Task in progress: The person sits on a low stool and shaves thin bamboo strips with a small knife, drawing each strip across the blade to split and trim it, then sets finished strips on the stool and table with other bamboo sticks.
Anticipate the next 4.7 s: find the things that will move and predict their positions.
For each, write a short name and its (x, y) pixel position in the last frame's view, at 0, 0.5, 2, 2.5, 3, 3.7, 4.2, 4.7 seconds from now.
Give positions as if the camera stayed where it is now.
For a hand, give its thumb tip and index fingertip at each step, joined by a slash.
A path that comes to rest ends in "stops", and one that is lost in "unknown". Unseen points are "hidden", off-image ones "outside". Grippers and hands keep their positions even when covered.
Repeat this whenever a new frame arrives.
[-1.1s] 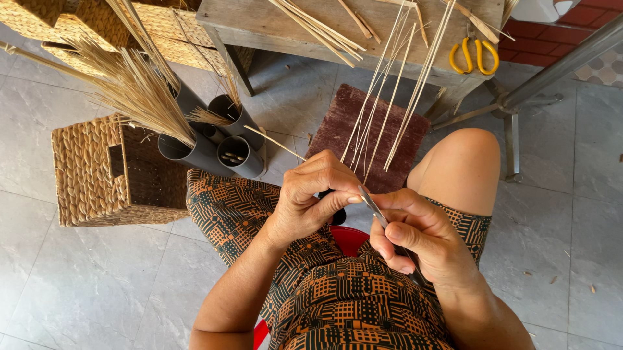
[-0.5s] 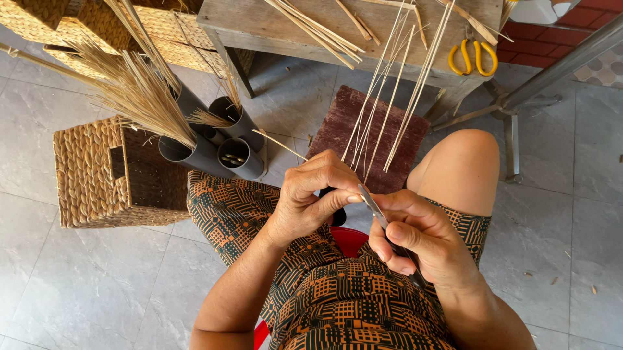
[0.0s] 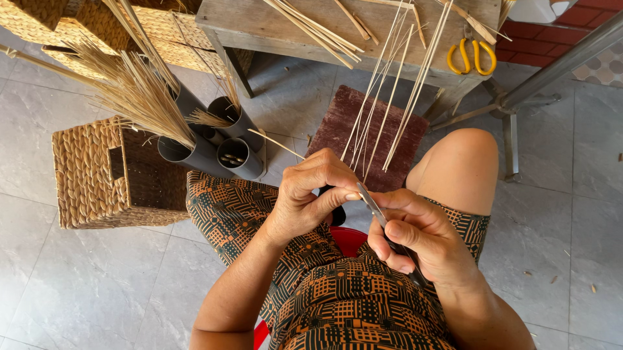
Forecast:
thin bamboo strip: (300, 157) (304, 158) (298, 165) (289, 175) (294, 180) (305, 173) (316, 155) (328, 157)
small knife with dark handle: (387, 228) (388, 230) (386, 220) (388, 219) (393, 223) (399, 230) (396, 229) (417, 322)
left hand: (361, 197)/(357, 191) (360, 198)/(356, 192) (366, 193)/(361, 189) (366, 195)/(361, 188) (371, 204)/(366, 200) (372, 223)/(368, 210) (363, 210)/(370, 205) (380, 284)/(394, 288)
right hand: (398, 224)/(372, 198) (398, 226)/(372, 199) (395, 214)/(380, 197) (395, 210)/(380, 197) (399, 213)/(380, 205) (409, 217)/(393, 212) (408, 218)/(392, 212) (434, 313)/(419, 307)

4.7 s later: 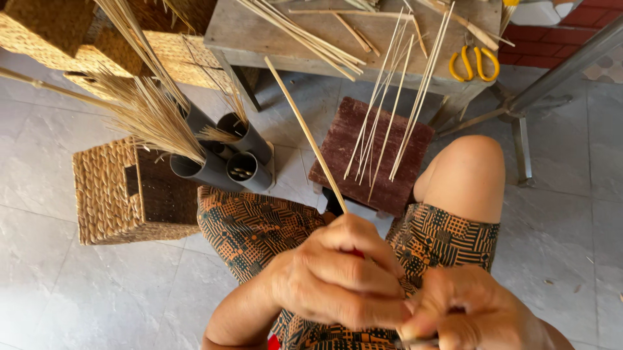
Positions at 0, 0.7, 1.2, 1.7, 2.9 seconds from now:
thin bamboo strip: (329, 177) (335, 207) (329, 238) (323, 221) (358, 282)
small knife with dark handle: (423, 341) hidden hidden hidden (446, 320)
left hand: (382, 305)/(396, 310) (368, 316)/(384, 313) (353, 339)/(354, 337) (356, 326)/(368, 318) (352, 295)/(347, 263)
right hand: (441, 333)/(425, 326) (478, 321)/(451, 308) unknown

